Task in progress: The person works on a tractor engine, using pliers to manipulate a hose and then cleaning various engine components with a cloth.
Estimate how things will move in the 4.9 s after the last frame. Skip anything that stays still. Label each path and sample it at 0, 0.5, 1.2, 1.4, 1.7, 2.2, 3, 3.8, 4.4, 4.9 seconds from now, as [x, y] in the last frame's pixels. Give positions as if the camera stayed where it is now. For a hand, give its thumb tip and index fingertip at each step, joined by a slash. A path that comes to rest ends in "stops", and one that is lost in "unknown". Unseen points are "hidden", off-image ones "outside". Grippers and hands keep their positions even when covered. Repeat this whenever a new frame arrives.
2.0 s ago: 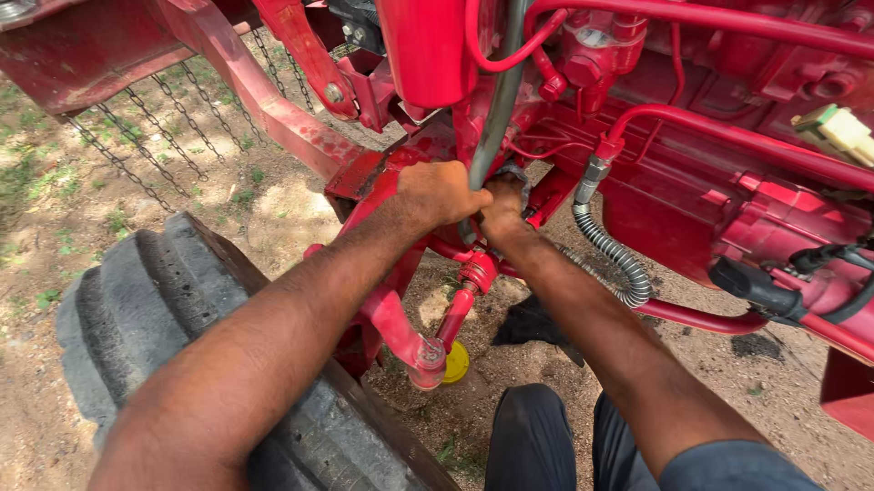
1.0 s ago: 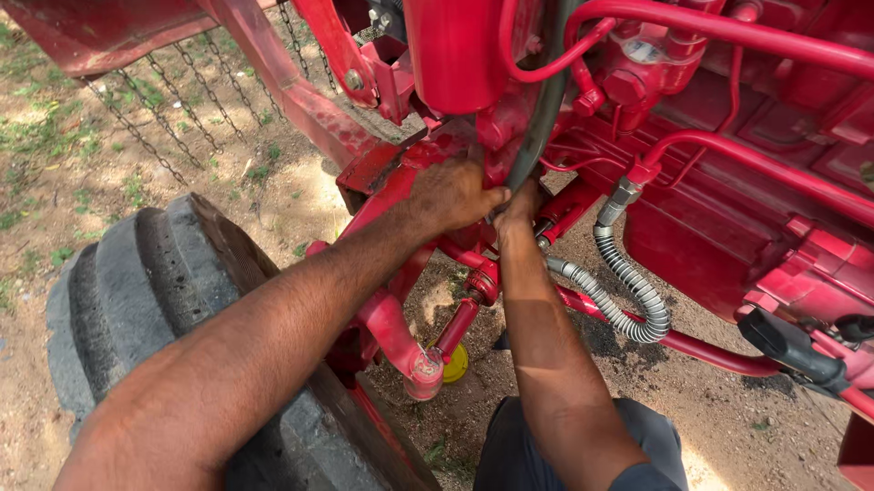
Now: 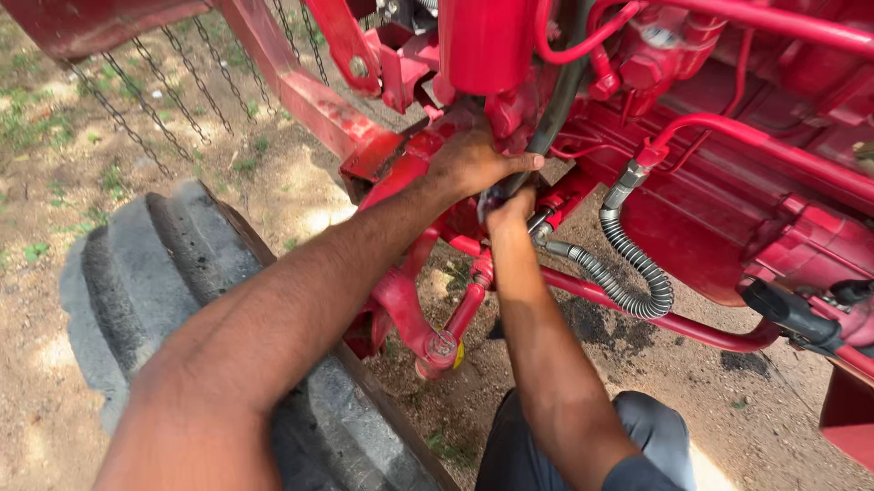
grey rubber hose: [557, 106] [564, 95] [557, 85] [556, 88] [556, 88] [551, 82] [540, 91] [539, 108] [542, 107] [549, 108]
white and pink rag: [488, 205] [513, 186] [560, 152] [552, 182] [499, 217] [484, 226] [538, 215] [501, 293] [488, 381] [488, 381]
left hand: [543, 166]/[480, 113] [546, 166]/[495, 160] [540, 169]/[498, 171] [541, 169]/[503, 167] [538, 169]/[515, 152] [541, 171]/[523, 172] [563, 166]/[531, 169] [575, 182]/[564, 158] [577, 191]/[550, 171] [602, 199]/[584, 166]
right hand: [536, 162]/[512, 157] [536, 158]/[534, 147] [539, 164]/[525, 161] [533, 171]/[530, 161] [517, 222]/[512, 215] [534, 192]/[519, 189] [572, 191]/[570, 176] [500, 325]/[493, 311] [657, 201]/[672, 154] [619, 191]/[625, 134]

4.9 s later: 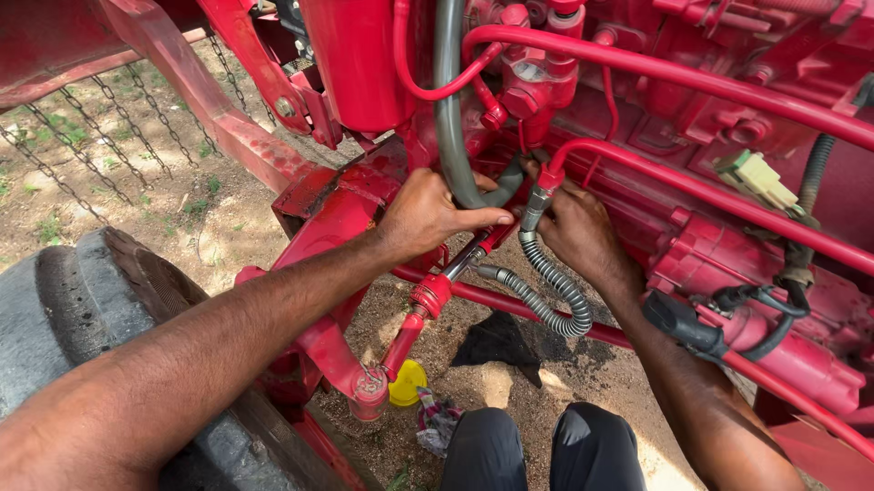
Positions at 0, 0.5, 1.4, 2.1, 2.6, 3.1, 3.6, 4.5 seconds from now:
grey rubber hose: [451, 139] [452, 127] [453, 120] stops
left hand: [503, 224]/[491, 192] [514, 232]/[524, 181] [509, 214]/[517, 165] [510, 188]/[530, 173] [519, 180]/[522, 171] [530, 174]/[509, 172] [522, 171]/[509, 168] [525, 162]/[514, 158]
right hand: [530, 213]/[530, 159] [528, 203]/[535, 171] [532, 204]/[533, 161] [530, 214]/[534, 182] [495, 202]/[501, 194] [507, 187]/[503, 178] [505, 180]/[505, 175] [514, 192]/[507, 182]

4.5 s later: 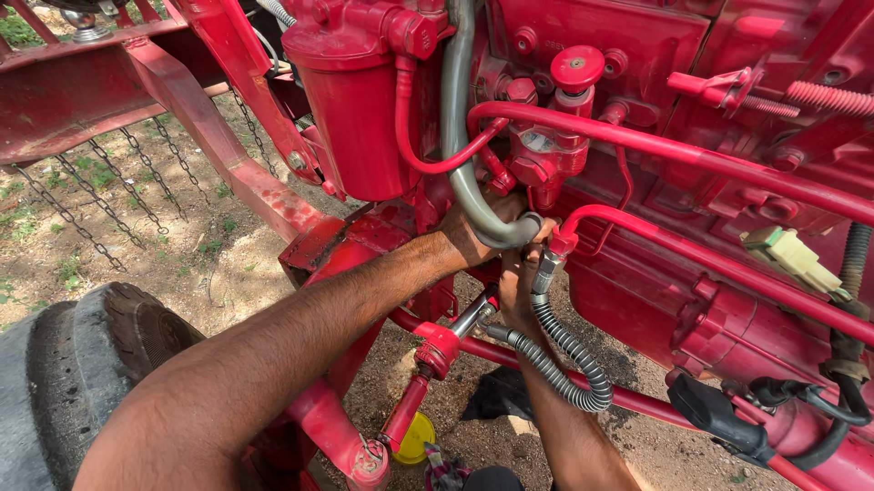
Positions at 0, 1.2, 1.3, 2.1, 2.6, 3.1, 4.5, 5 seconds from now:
grey rubber hose: [462, 177] [464, 170] [462, 169] [465, 168] [476, 152] [474, 134] [480, 122] [478, 152]
left hand: [537, 224]/[525, 220] [511, 244]/[500, 237] [507, 248]/[501, 230] [493, 250]/[505, 233] [500, 223]/[484, 199] [497, 220]/[479, 183] outside unknown
right hand: [526, 249]/[519, 238] [492, 242]/[498, 237] [489, 246]/[498, 241] [489, 244]/[494, 249] [514, 239]/[506, 231] [488, 246]/[493, 235] [487, 257]/[489, 244] [495, 258]/[497, 264]

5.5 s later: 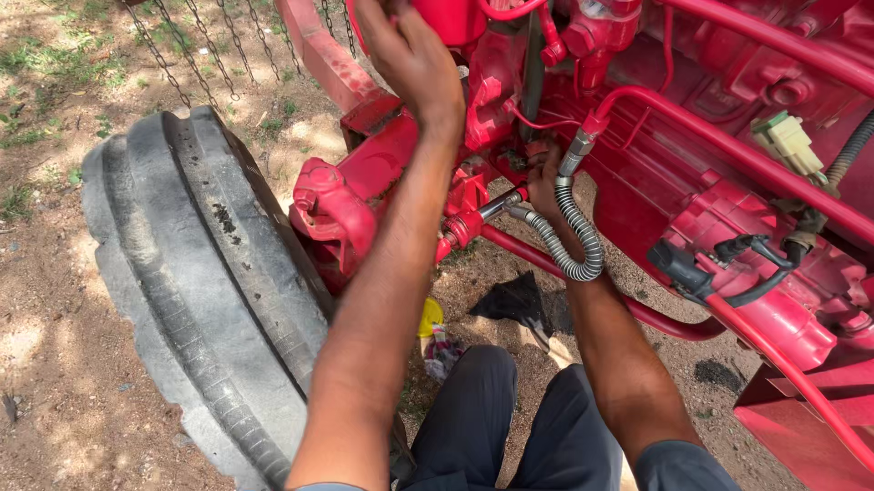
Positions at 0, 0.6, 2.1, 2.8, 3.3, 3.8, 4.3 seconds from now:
grey rubber hose: [533, 75] [541, 74] [550, 82] stops
white and pink rag: [440, 356] hidden [459, 359] [527, 270] [497, 202] [502, 299] [605, 8]
left hand: outside [532, 113]/[517, 95] [459, 347]/[455, 347] [510, 245]/[524, 236] [462, 247]/[464, 233] [494, 273]/[479, 255] outside
right hand: [540, 169]/[549, 134] [548, 149]/[552, 124] [537, 230]/[537, 236] [529, 260]/[526, 269] [507, 217]/[505, 197] [524, 277]/[500, 277] outside/[663, 36]

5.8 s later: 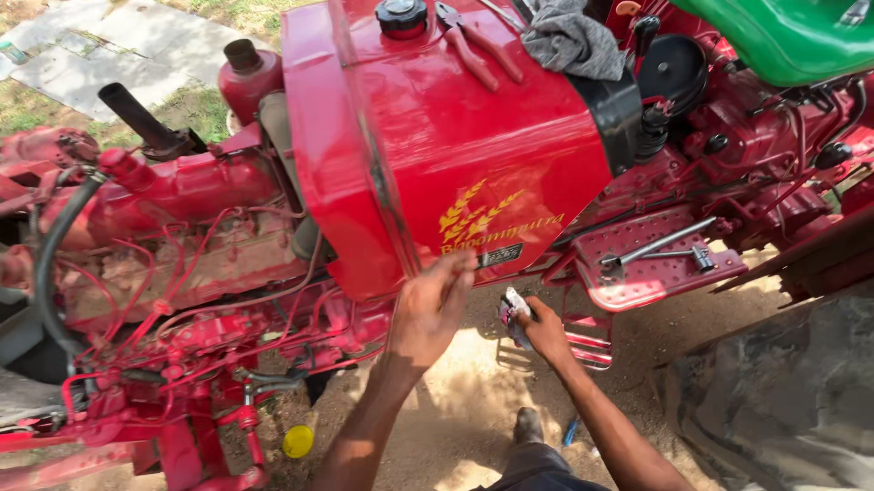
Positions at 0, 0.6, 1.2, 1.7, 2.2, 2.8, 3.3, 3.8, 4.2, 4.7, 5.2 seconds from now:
white and pink rag: [515, 315] [572, 345] [583, 348] stops
grey cloth: [571, 41] outside [350, 391] [156, 476] [122, 327] [184, 242] [333, 432] outside outside [445, 346] [549, 283]
left hand: [470, 273]/[468, 251] outside [237, 410]/[258, 400] [175, 475]/[157, 446] [126, 322]/[126, 304] [175, 274]/[189, 252] [251, 162]/[247, 144] unknown
right hand: [517, 312]/[520, 310] [571, 312]/[577, 304] [399, 297]/[407, 321] outside/[179, 432] [149, 317]/[130, 297] [214, 219]/[198, 202] [370, 375]/[359, 354] outside outside [469, 394]/[470, 358] [599, 276]/[610, 269]

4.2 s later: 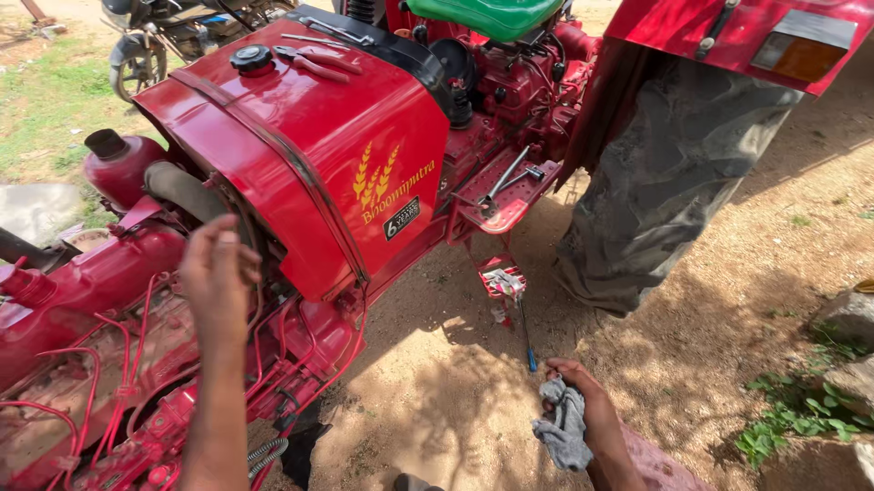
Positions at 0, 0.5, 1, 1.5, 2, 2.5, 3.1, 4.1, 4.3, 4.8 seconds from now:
grey cloth: [563, 424] [409, 241] [450, 214] [472, 172] [461, 191] [476, 129] [478, 2] [461, 1] [420, 6] [369, 68]
open-end wrench with yellow label: hidden hidden hidden hidden hidden hidden hidden outside outside [299, 22]
left hand: [235, 245]/[238, 233] [407, 236]/[408, 217] [454, 197]/[455, 202] [473, 159]/[474, 165] [463, 180]/[460, 185] [479, 119]/[475, 120] outside outside outside [364, 53]/[354, 53]
right hand: [560, 369]/[543, 361] [435, 264]/[424, 254] [479, 202]/[484, 196] [461, 186]/[462, 170] [462, 216]/[461, 198] [468, 142]/[461, 138] outside outside outside [317, 39]/[305, 25]

